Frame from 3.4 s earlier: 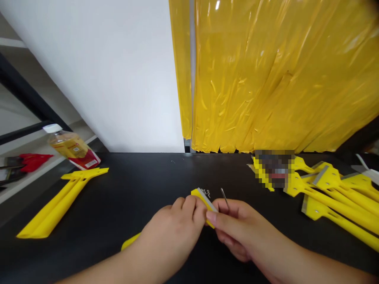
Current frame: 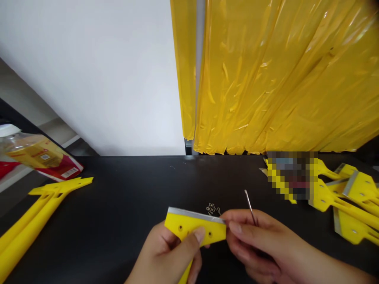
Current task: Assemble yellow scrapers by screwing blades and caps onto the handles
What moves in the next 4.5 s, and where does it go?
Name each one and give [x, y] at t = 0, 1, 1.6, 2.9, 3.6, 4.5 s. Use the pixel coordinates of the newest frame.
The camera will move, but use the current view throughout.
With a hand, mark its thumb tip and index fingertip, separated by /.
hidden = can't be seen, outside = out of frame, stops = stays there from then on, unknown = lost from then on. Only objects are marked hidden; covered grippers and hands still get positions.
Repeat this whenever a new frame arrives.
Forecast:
yellow scraper with metal blade: hidden [180, 223] [182, 222] [183, 222] [185, 225] [194, 239]
screwdriver with dark red handle: [254, 219] [246, 175] [246, 186] [248, 191] [255, 195] [255, 215]
small silver screw: hidden hidden hidden [225, 212] [228, 219] [212, 232]
right hand: [226, 219]/[225, 236] [245, 181]/[240, 164] [245, 174]/[244, 182] [244, 181]/[244, 182] [253, 184]/[251, 185] [256, 206]/[254, 215]

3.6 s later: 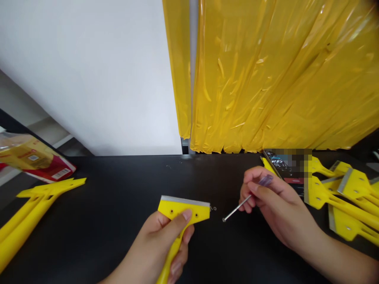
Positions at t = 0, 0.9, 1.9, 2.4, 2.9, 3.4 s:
yellow scraper with metal blade: [179, 226] [189, 241] [189, 242] [191, 241] [190, 240] [188, 238]
screwdriver with dark red handle: [251, 195] [250, 215] [251, 222] [261, 247] [252, 252] [244, 256]
small silver screw: [224, 219] [206, 234] [207, 237] [208, 238] [207, 235] [206, 233]
left hand: [191, 207]/[187, 241] [204, 223]/[202, 238] [206, 224]/[199, 243] [209, 226]/[195, 256] [207, 227]/[193, 262] [203, 222]/[191, 258]
right hand: [249, 183]/[247, 185] [252, 206]/[250, 216] [253, 213]/[252, 226] [251, 244]/[258, 258] unknown

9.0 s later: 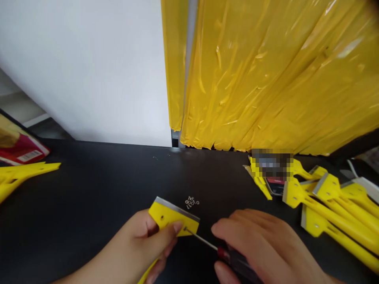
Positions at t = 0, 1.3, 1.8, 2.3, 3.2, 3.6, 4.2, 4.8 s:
yellow scraper with metal blade: [168, 234] [160, 232] [160, 230] [160, 228] [152, 217] [150, 215] [158, 226] [187, 283]
screwdriver with dark red handle: [220, 252] hidden [213, 238] [208, 231] [201, 220] [220, 230] [226, 211] [240, 215]
small silver screw: [185, 229] hidden [180, 219] [176, 211] [170, 199] [174, 192] [184, 206] outside
left hand: [186, 218]/[165, 254] [179, 215]/[163, 252] unknown

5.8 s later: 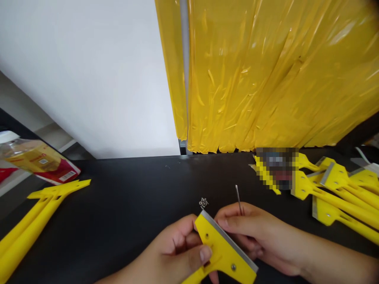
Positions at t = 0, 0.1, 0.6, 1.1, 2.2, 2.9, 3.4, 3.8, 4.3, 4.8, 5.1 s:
yellow scraper with metal blade: [212, 259] [211, 256] [189, 231] [169, 209] [171, 209] [174, 209] [174, 209] [174, 209] [175, 209] [196, 242] [197, 246]
screwdriver with dark red handle: [241, 208] [240, 207] [231, 190] [230, 169] [226, 182] [236, 182] [235, 180] [235, 178] [235, 177] [232, 191] [230, 196]
small silver screw: [233, 267] [232, 263] [213, 220] [190, 185] [192, 188] [194, 191] [194, 191] [194, 192] [195, 192] [219, 243] [221, 248]
small silver screw: hidden hidden hidden hidden hidden [214, 193] [213, 193] [213, 192] [214, 192] [202, 215] [200, 221]
left hand: [215, 248]/[218, 239] [215, 242]/[217, 236] [191, 206]/[193, 214] [173, 182]/[173, 189] [175, 184]/[175, 190] [177, 186]/[178, 195] [177, 186]/[179, 194] [177, 186]/[179, 194] [179, 187]/[180, 195] [196, 211]/[201, 224] [198, 214]/[201, 231]
right hand: [217, 220]/[228, 238] [218, 217]/[226, 238] [225, 189]/[220, 194] [232, 170]/[232, 170] [227, 174]/[229, 182] [237, 175]/[237, 181] [236, 173]/[237, 181] [236, 170]/[237, 178] [234, 167]/[237, 175] [238, 178]/[236, 188] [236, 183]/[233, 194]

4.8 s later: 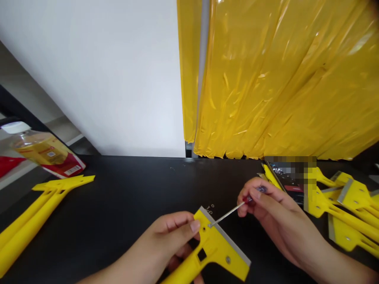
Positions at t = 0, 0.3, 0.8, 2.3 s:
screwdriver with dark red handle: [244, 203] [242, 208] [241, 209] [241, 211]
small silver screw: [228, 260] [230, 266] [230, 268] [230, 269]
small silver screw: [210, 226] [207, 232] [207, 235] [207, 236]
left hand: [204, 220]/[207, 235] [205, 223]/[208, 243] [207, 225]/[207, 244] [207, 228]/[208, 245]
right hand: [251, 189]/[248, 199] [248, 194]/[245, 205] [246, 196]/[243, 208] [247, 199]/[244, 209]

